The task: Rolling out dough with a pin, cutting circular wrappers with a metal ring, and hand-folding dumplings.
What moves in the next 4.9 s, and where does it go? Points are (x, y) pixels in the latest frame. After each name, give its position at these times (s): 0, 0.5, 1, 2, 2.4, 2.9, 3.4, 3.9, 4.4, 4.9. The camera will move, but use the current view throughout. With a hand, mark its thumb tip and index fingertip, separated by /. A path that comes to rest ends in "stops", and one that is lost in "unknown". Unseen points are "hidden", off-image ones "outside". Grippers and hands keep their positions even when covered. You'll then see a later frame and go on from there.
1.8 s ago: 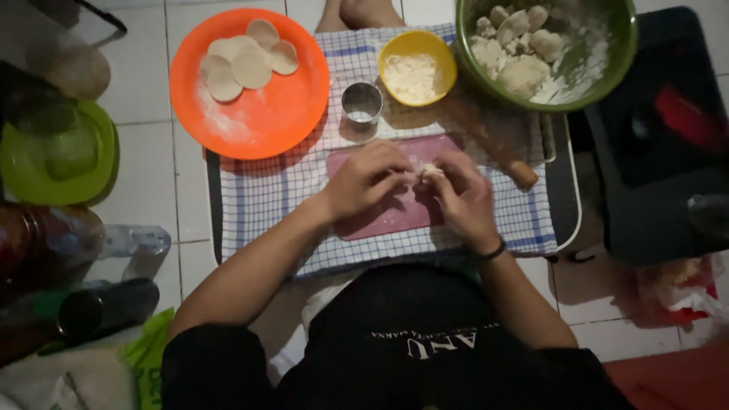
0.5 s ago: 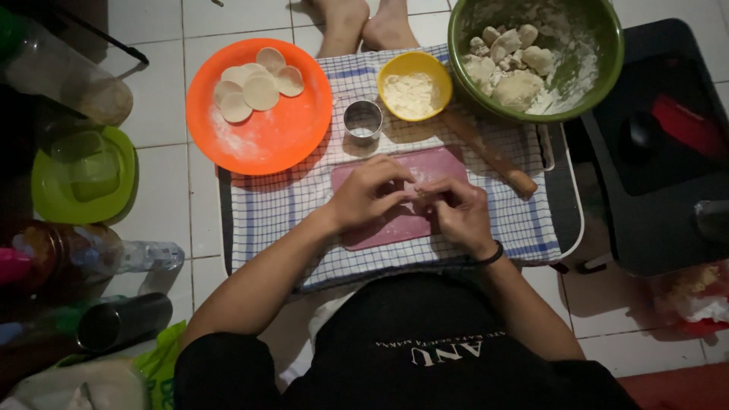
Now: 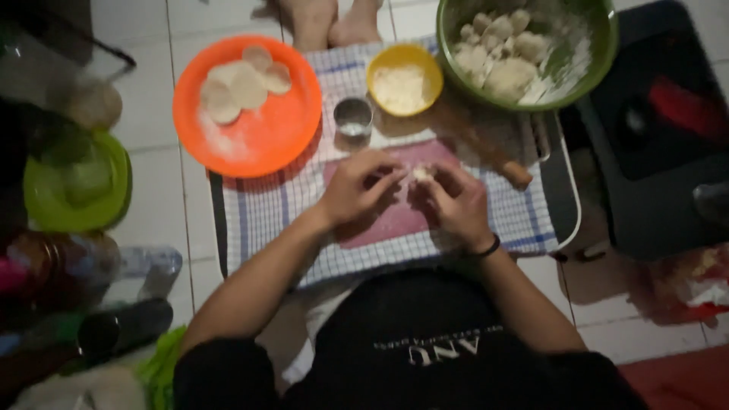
small dough piece: (421, 175) (419, 183) (424, 182) (417, 182) (410, 189) (408, 178) (408, 190) (407, 195) stops
left hand: (402, 178)/(404, 167) (403, 177)/(406, 172) (405, 179)/(409, 171) (397, 177)/(404, 173) (399, 177)/(404, 176) (404, 183)/(405, 176) (407, 190)/(404, 183) (403, 193)/(402, 185) (405, 196)/(401, 193) (407, 201)/(405, 193)
right hand: (419, 181)/(424, 167) (429, 178)/(419, 178) (417, 185)/(411, 171) (410, 186)/(409, 170) (419, 190)/(403, 187) (411, 190)/(414, 159) (408, 198)/(404, 169) (405, 202)/(407, 208) (395, 211)/(406, 208) (403, 208)/(408, 216)

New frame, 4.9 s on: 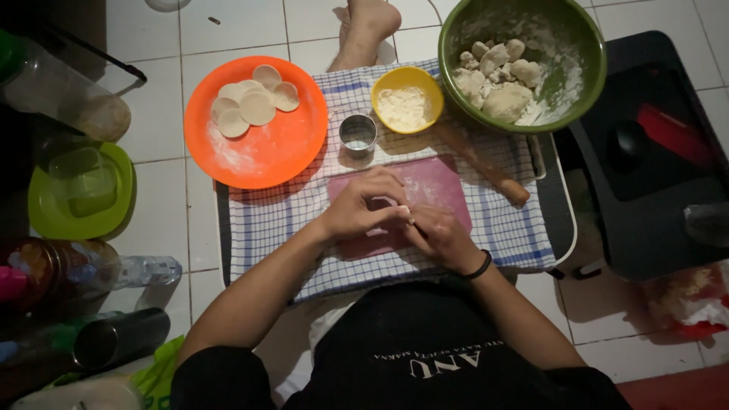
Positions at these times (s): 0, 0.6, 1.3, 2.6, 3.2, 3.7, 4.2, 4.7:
left hand: (409, 215)/(407, 208) (405, 190)/(404, 185) (402, 198)/(399, 199) (407, 215)/(404, 198) (407, 221)/(406, 204) (405, 207)/(411, 200) (405, 205)/(404, 204) (405, 210)/(409, 198)
right hand: (405, 222)/(410, 230) (402, 209)/(405, 198) (407, 206)/(406, 202) (410, 206)/(411, 221) (412, 211)/(410, 227) (408, 217)/(408, 220) (403, 212)/(408, 224) (403, 215)/(402, 212)

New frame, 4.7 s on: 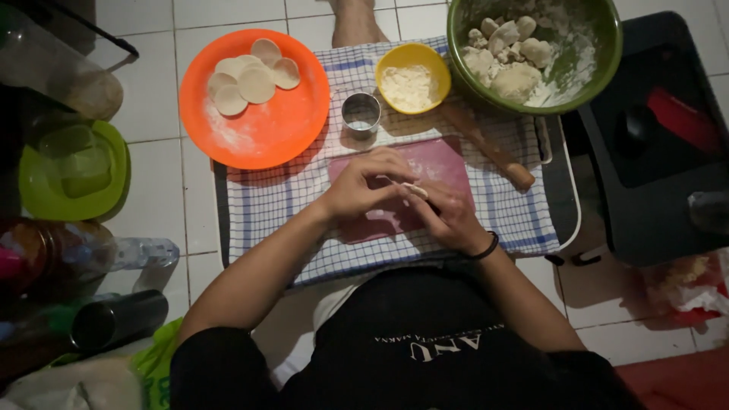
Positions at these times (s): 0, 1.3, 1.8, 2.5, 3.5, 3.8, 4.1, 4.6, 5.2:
large dough lump: (516, 83) (534, 64) (517, 72) (563, 15) (572, 32) (564, 40) (574, 24) (560, 20) (561, 44)
tiny dough scrap: hidden hidden hidden hidden hidden (579, 30) (588, 9) (583, 17) (571, 27)
left hand: (409, 193)/(413, 181) (504, 15)/outside (529, 17)/(531, 6) (535, 46)/(545, 13) (549, 40)/(558, 28) (543, 42)/(562, 29) (564, 37)/(574, 13) (563, 51)/(572, 13) (538, 44)/(534, 49)
right hand: (407, 199)/(405, 195) (532, 65)/(517, 42) (519, 82)/(504, 51) (571, 43)/outside (584, 46)/(578, 26) (581, 39)/(577, 23) (584, 33)/(580, 8) (572, 42)/(578, 10) (582, 40)/(571, 16)

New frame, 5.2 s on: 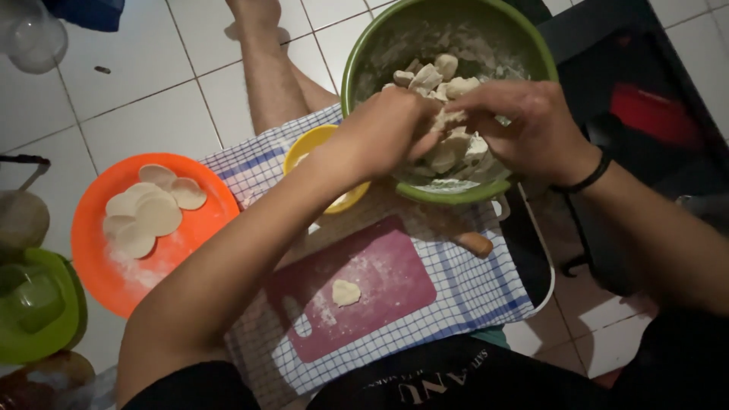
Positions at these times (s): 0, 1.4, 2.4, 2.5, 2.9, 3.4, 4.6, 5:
small dough piece: (345, 293) (345, 293) (331, 290) (331, 289) (330, 290) (328, 254) (319, 273) (329, 263)
large dough lump: (447, 139) (418, 187) stops
tiny dough scrap: (453, 116) (467, 172) hidden hidden hidden hidden hidden hidden
left hand: (423, 138)/(421, 143) (467, 197)/(455, 180) (303, 312)/(305, 305) (307, 311)/(307, 303) (319, 329)/(313, 302) (307, 293)/(302, 278) (277, 274)/(291, 258) (269, 277)/(295, 258)
right hand: (472, 124)/(448, 109) (453, 183)/(455, 157) (327, 340)/(316, 325) (321, 335)/(313, 322) (321, 331)/(315, 326) (317, 296)/(310, 259) (299, 315)/(287, 301) (307, 299)/(293, 302)

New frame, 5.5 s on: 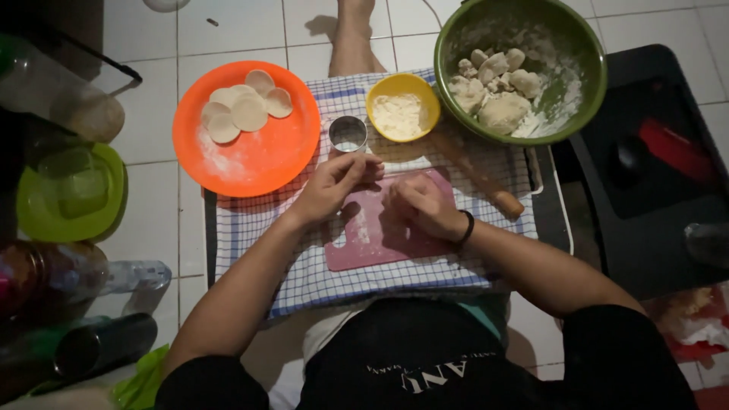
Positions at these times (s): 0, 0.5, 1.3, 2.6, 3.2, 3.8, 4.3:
right hand: (392, 182)/(407, 220) (389, 178)/(388, 202) (379, 198)/(362, 190) (372, 202)/(361, 195) (381, 197)/(388, 226) (375, 209)/(359, 200) (372, 204)/(362, 197)

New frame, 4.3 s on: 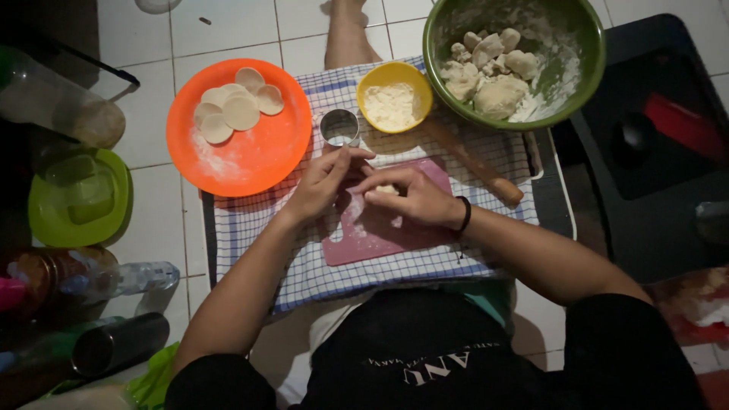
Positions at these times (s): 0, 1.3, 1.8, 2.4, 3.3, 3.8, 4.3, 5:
right hand: (367, 199)/(356, 192) (367, 198)/(348, 182) (365, 203)/(351, 193) (381, 183)/(394, 216) (366, 203)/(355, 193) (383, 182)/(371, 200) (376, 177)/(374, 202) (365, 207)/(355, 185)

